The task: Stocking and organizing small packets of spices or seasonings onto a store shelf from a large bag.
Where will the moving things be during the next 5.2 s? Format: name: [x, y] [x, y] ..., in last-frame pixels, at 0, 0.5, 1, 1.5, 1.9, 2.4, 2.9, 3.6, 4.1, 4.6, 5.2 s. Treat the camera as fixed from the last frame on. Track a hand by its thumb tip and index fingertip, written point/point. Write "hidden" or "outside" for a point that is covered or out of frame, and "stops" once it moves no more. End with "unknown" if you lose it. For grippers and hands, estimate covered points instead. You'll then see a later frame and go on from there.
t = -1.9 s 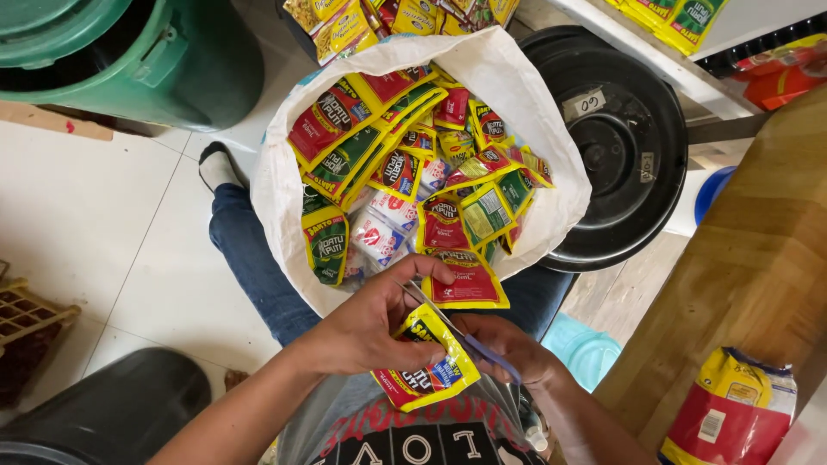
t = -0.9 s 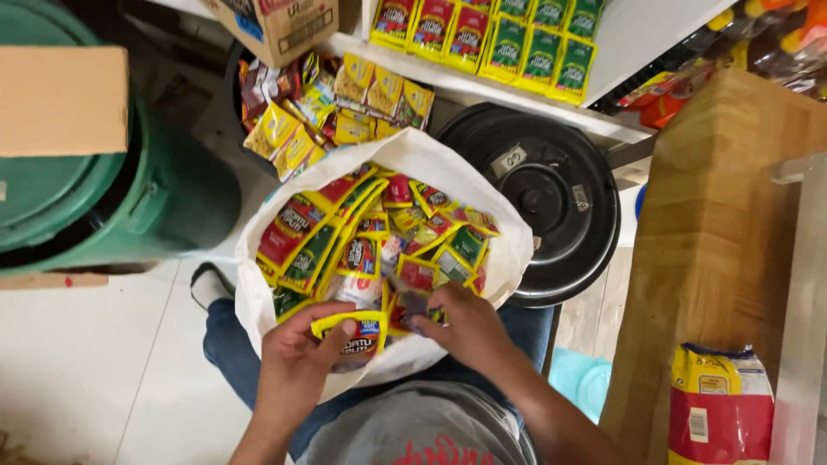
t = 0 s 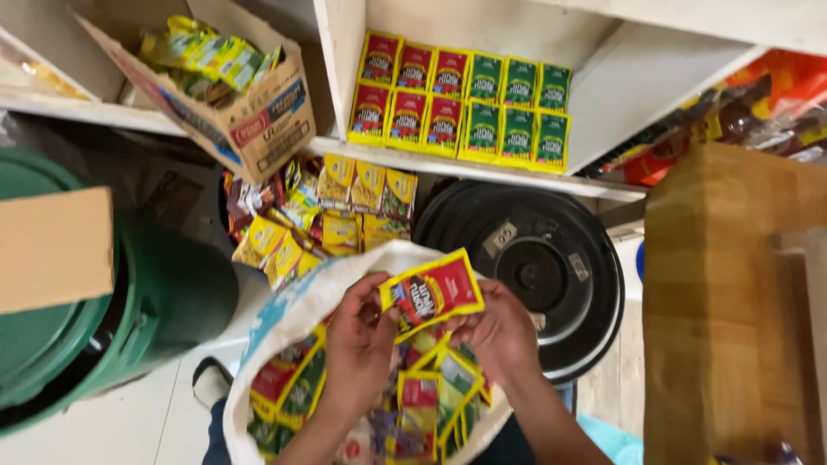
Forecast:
purple-handled scissors: hidden hidden hidden hidden hidden hidden hidden hidden [516, 429] [517, 433] outside
red and yellow soy sauce sachet: [432, 293] [438, 144] [449, 79] [447, 63] [449, 63] [429, 60] [429, 60] hidden hidden hidden hidden
strip of red soy sauce sachets: [417, 407] [417, 407] [417, 407] [417, 407] [417, 407] [417, 407] [417, 407] [417, 407] [426, 450] [431, 460] [388, 424]
left hand: [396, 315]/[388, 279] [409, 179]/[405, 171] [428, 109]/[426, 123] [430, 87]/[428, 101] [433, 83]/[424, 91] [427, 106]/[417, 132] [360, 260]/[351, 256] [365, 426]/[350, 403] [403, 395]/[407, 383] [403, 432]/[397, 363] [382, 456]/[378, 416]
right hand: [489, 297]/[473, 289] [473, 148]/[472, 139] [478, 70]/[477, 66] [472, 58]/[472, 57] [478, 55]/[479, 41] [483, 80]/[487, 77] [479, 337]/[477, 329] [453, 421]/[460, 406] outside/[518, 459] outside outside

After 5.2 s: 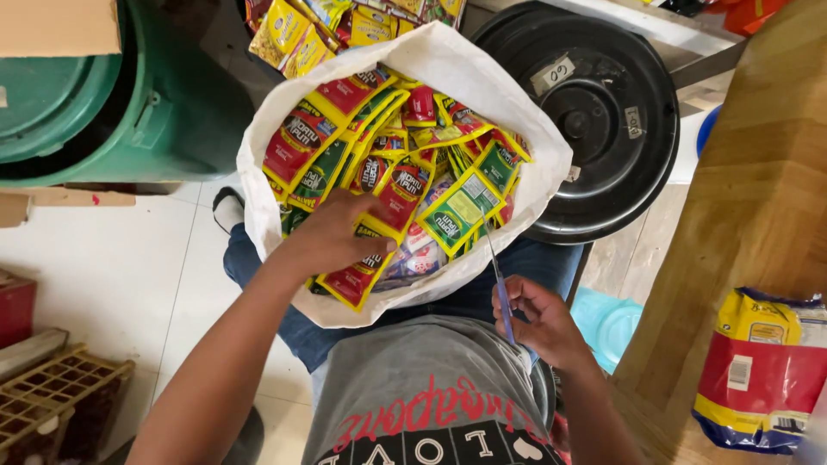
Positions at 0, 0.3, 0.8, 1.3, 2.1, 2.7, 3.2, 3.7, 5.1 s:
purple-handled scissors: [500, 287] [506, 315] [531, 379] [509, 383] [492, 372] [491, 370] [494, 371] [490, 370] [478, 365]
red and yellow soy sauce sachet: [358, 265] [377, 257] [393, 328] [388, 338] [388, 340] [388, 340] [390, 340] [389, 340] [394, 347]
strip of red soy sauce sachets: [402, 194] [406, 194] [431, 215] [411, 205] [404, 207] stops
left hand: [387, 256]/[388, 223] [398, 256]/[400, 237] [424, 329]/[439, 254] [419, 344]/[425, 264] [420, 352]/[425, 270] [421, 349]/[426, 268] [421, 349]/[427, 269] [420, 350]/[425, 268] [427, 360]/[435, 277]
right hand: [503, 325]/[503, 302] [517, 366]/[526, 332] [572, 420]/[513, 379] [545, 427]/[500, 397] [527, 412]/[510, 396] [530, 409]/[507, 393] [532, 406]/[507, 393] [525, 404]/[509, 393] [512, 402]/[487, 386]

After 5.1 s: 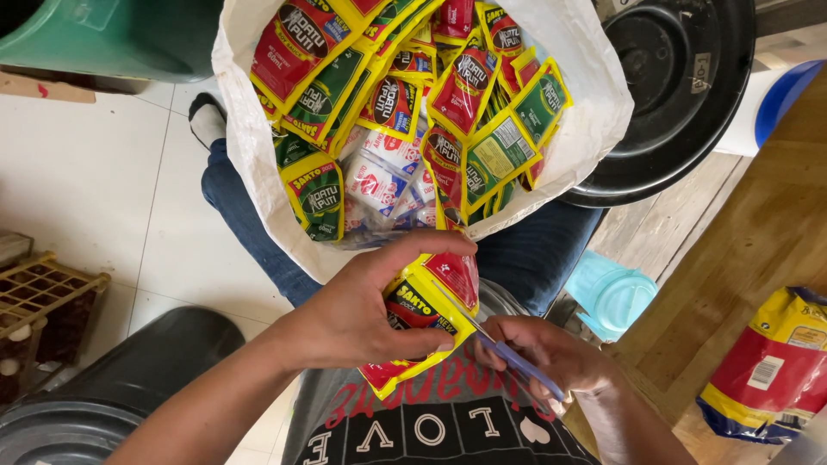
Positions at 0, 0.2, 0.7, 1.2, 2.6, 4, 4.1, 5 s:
purple-handled scissors: [496, 345] [493, 343] [492, 343] [489, 342] [478, 325] [457, 310] [458, 309] [443, 303]
red and yellow soy sauce sachet: [415, 328] [416, 327] [416, 330] [409, 330] [393, 337] [389, 344] [391, 344] [383, 347]
left hand: [451, 346]/[471, 251] [451, 346]/[471, 252] [454, 350]/[476, 256] [447, 347]/[468, 254] [422, 330]/[448, 244] [419, 337]/[448, 244] stops
right hand: [536, 393]/[501, 365] [529, 392]/[504, 366] [531, 389]/[494, 363] [514, 389]/[506, 366] [509, 366]/[487, 338] [492, 356]/[434, 301] [497, 351]/[427, 291] [487, 346]/[426, 275]

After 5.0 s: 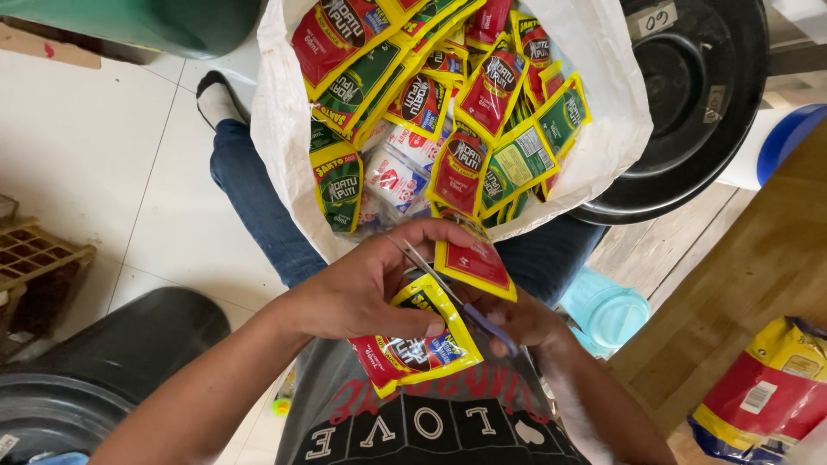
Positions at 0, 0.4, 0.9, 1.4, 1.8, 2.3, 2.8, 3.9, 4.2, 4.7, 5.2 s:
purple-handled scissors: [461, 304] [469, 234] [427, 174] [446, 165] [463, 157] [463, 157] [463, 157] [463, 157] [463, 157] [466, 140] [617, 175]
red and yellow soy sauce sachet: [416, 341] [386, 247] [396, 199] [605, 66] outside outside outside outside outside hidden hidden
strip of red soy sauce sachets: [461, 171] [485, 115] [485, 115] [485, 115] [485, 115] [485, 115] [485, 115] [485, 115] [485, 115] [485, 115] [494, 83]
left hand: [441, 333]/[479, 245] [384, 220]/[376, 159] [355, 178]/[349, 154] [501, 89]/[505, 37] [588, 22]/[584, 16] outside outside outside outside outside [484, 154]/[475, 119]
right hand: [502, 349]/[440, 274] [465, 292]/[461, 292] [429, 194]/[451, 189] [544, 146]/[532, 122] [674, 34]/[688, 11] outside outside outside outside [448, 171]/[473, 139] [602, 208]/[593, 196]

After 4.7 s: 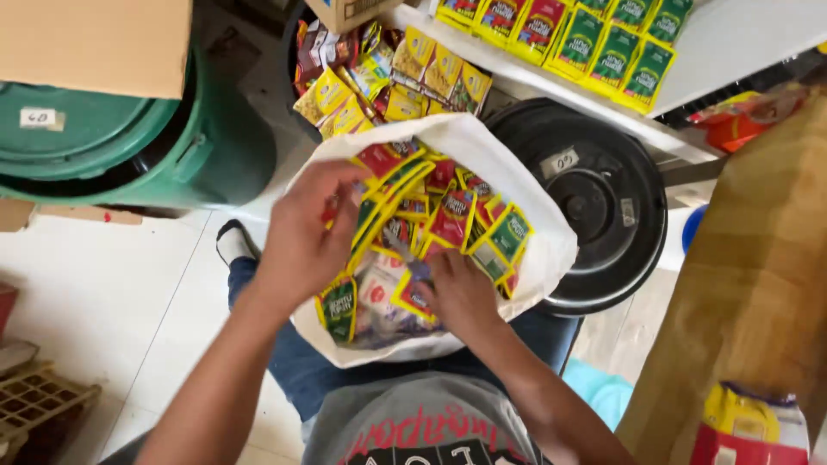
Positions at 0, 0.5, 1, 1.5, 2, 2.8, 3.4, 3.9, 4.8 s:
purple-handled scissors: [419, 270] [533, 288] [534, 329] [508, 384] [497, 398] [489, 396] [489, 396] [484, 396] [474, 393]
red and yellow soy sauce sachet: hidden [430, 286] [375, 322] [375, 339] [401, 354] [407, 365] [407, 365] [405, 364] [410, 370]
strip of red soy sauce sachets: [450, 222] [444, 222] [431, 243] [435, 240] [437, 274] [437, 281] stops
left hand: [350, 200]/[361, 177] [441, 275]/[431, 249] [353, 338]/[377, 328] [400, 322]/[412, 292] [430, 360]/[433, 311] [433, 376]/[438, 326] [432, 377]/[436, 327] [431, 377]/[435, 327] [436, 385]/[440, 338]
right hand: [413, 290]/[429, 265] [536, 311]/[529, 302] [530, 365]/[523, 351] [525, 432]/[503, 394] [550, 461]/[504, 428] [536, 443]/[503, 420] [533, 440]/[508, 417] [521, 436]/[513, 421] [516, 435]/[493, 412]

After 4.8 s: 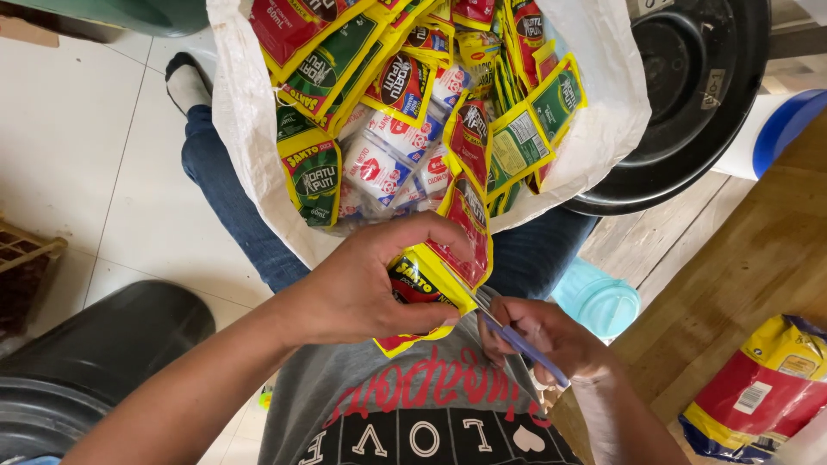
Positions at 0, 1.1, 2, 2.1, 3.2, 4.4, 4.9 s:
purple-handled scissors: [500, 328] [493, 328] [492, 326] [490, 324] [484, 307] [463, 299] [465, 296]
red and yellow soy sauce sachet: [421, 297] [417, 301] [417, 318] [414, 318] [400, 319] [397, 331] [397, 331]
strip of red soy sauce sachets: [469, 183] [463, 187] [455, 194] [452, 194] [441, 195] stops
left hand: [454, 318]/[465, 259] [451, 327]/[464, 266] [433, 326]/[468, 260] [430, 327]/[466, 256] [420, 323]/[453, 247] [417, 335]/[456, 250] [415, 336]/[456, 251]
right hand: [544, 378]/[510, 339] [521, 374]/[489, 344] [526, 371]/[500, 337] [525, 366]/[495, 335] [508, 346]/[468, 291] [496, 343]/[442, 263] [489, 340]/[459, 272]

